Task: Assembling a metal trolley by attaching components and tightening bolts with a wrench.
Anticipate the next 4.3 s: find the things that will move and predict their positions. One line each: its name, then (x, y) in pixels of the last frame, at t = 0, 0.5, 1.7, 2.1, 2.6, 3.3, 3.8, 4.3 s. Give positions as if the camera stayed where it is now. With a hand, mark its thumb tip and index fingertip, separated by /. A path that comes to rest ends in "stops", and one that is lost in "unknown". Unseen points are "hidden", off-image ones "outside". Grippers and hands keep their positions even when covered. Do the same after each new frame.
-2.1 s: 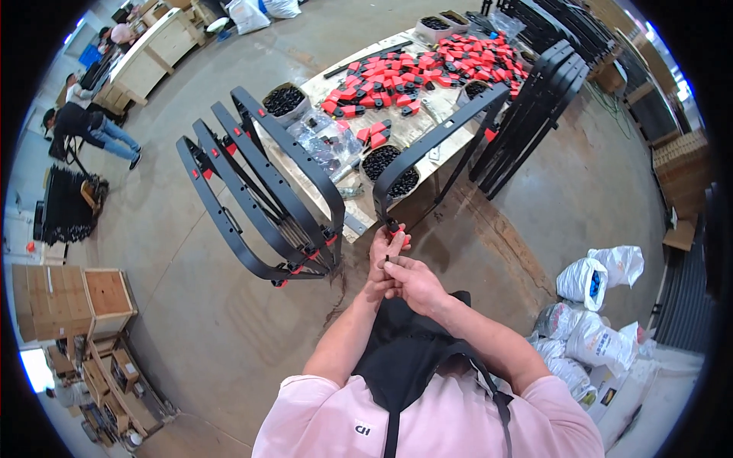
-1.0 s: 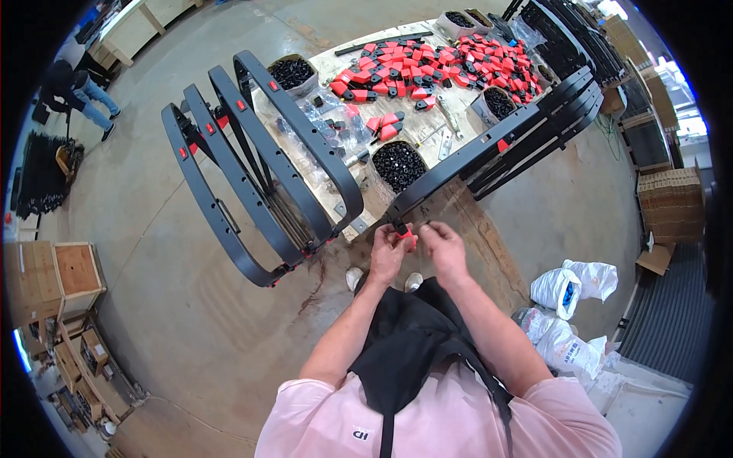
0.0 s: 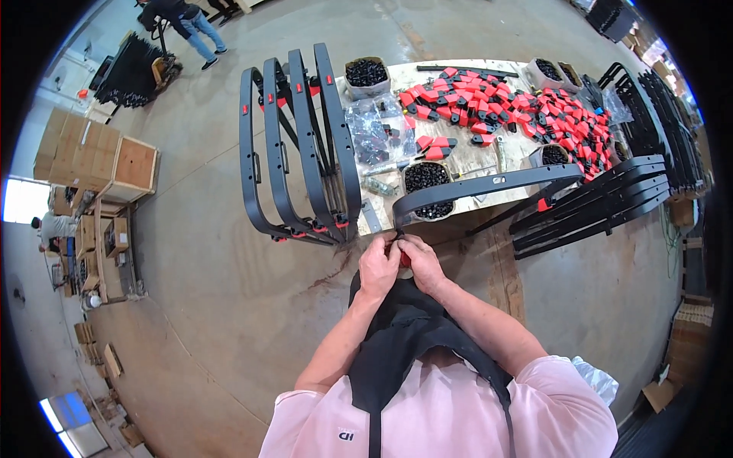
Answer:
black metal trolley frame: (487, 183) (493, 182) (488, 183) (487, 183) (484, 184) (470, 184) stops
red and black plastic hinge piece: (402, 255) (404, 247) (403, 248) (403, 249) (402, 249) (401, 249) (392, 246) (391, 242)
right hand: (400, 242)/(394, 240) (403, 251)/(405, 230) (404, 250)/(402, 237) (404, 250)/(401, 237) (401, 252)/(400, 238) (417, 242)/(409, 241) (451, 213)/(446, 215) (445, 187)/(442, 182)

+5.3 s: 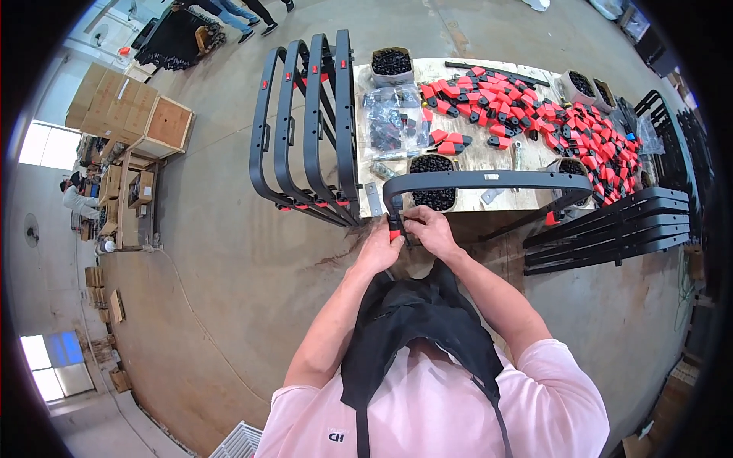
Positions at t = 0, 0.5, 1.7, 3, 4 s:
black metal trolley frame: (490, 179) (491, 178) hidden (475, 183) (467, 186)
right hand: (408, 226)/(406, 217) (406, 224)/(404, 215) (408, 225)/(409, 221) (494, 209)/(493, 224) (496, 225)/(504, 233)

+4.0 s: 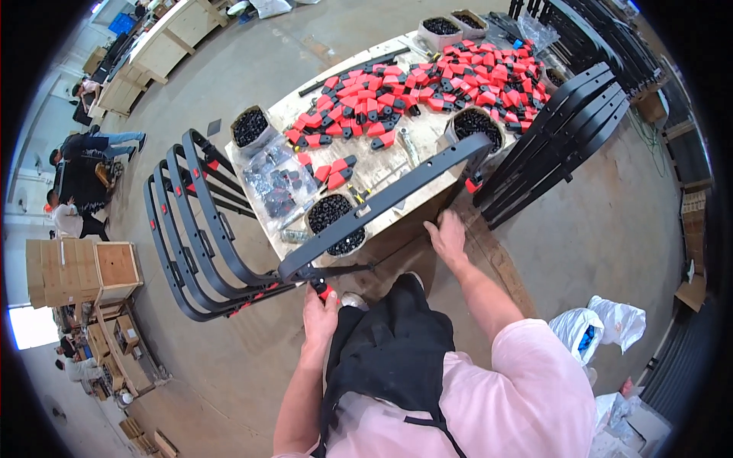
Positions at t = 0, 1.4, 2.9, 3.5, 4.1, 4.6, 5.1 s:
black metal trolley frame: (378, 203) (397, 207) (350, 223) stops
small red and black latch insert: hidden hidden hidden (294, 170) (275, 157) (353, 260) (378, 279)
left hand: (333, 292)/(319, 279) (335, 301)/(321, 287) (348, 314)/(344, 309) (380, 358)/(373, 356) (291, 314)/(281, 306) (346, 270)/(346, 252) (369, 274)/(382, 271)
right hand: (430, 218)/(443, 220) (437, 188)/(446, 205) (295, 162)/(296, 160) (295, 174)/(295, 161) (283, 160)/(282, 151) (358, 272)/(362, 255) (388, 280)/(375, 264)

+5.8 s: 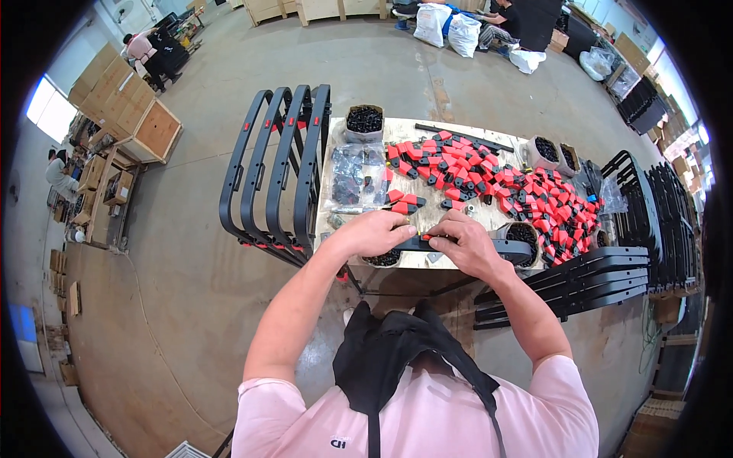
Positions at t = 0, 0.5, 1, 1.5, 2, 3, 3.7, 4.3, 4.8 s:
black metal trolley frame: (421, 243) (429, 244) (423, 249) (427, 250) (446, 248) (451, 248) (433, 247) stops
silver ratchet wrench: (467, 222) (467, 222) (467, 222) (467, 222) (467, 222) (467, 222) (467, 222) (461, 223) (437, 275)
left hand: (413, 228)/(404, 227) (424, 240)/(404, 255) (428, 241)/(408, 255) (429, 242)/(410, 255) (428, 238)/(404, 256) (409, 242)/(397, 234) (398, 225)/(391, 215) (380, 304)/(380, 302) (329, 271)/(329, 275)
right hand: (435, 243)/(435, 235) (435, 246)/(435, 237) (432, 243)/(439, 249) (432, 243)/(438, 238) (469, 225)/(469, 224) (475, 265)/(478, 259) (452, 257)/(460, 252) (453, 238)/(460, 237) (434, 284)/(438, 278)

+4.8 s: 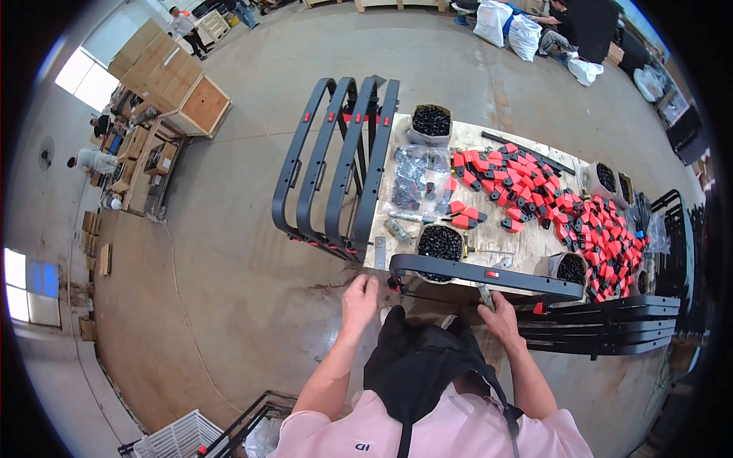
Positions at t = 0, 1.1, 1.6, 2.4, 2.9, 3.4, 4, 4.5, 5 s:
silver ratchet wrench: (487, 299) (475, 252) (501, 222) (423, 343) (428, 331) (437, 317) (415, 294) (403, 295) (397, 310)
yellow and black T-handle hex key: (482, 251) (482, 251) (486, 220) (369, 322) (365, 309) stops
left hand: (378, 281)/(378, 283) (366, 326)/(371, 325) (396, 325)/(396, 320) (364, 293)/(374, 300) (369, 275)/(372, 282) (364, 271)/(370, 280) (371, 270)/(373, 280) stops
right hand: (482, 306)/(485, 299) (483, 255)/(486, 249) (514, 224)/(510, 216) (420, 347)/(431, 332) (430, 336)/(431, 327) (438, 322)/(441, 313) (411, 299)/(422, 289) (401, 299)/(411, 287) (396, 293)/(401, 294)

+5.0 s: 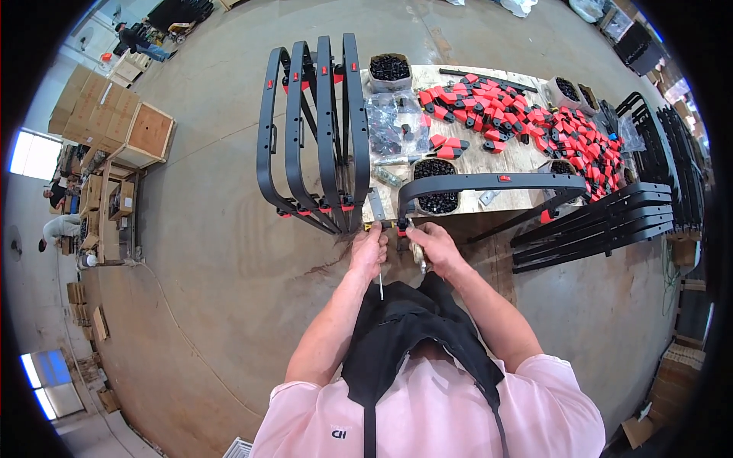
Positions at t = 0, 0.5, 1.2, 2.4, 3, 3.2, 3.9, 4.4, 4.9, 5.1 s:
silver ratchet wrench: (417, 251) (421, 245) (412, 250) (414, 241) (411, 253) (413, 235) (414, 251) (411, 236) (412, 254) (413, 250)

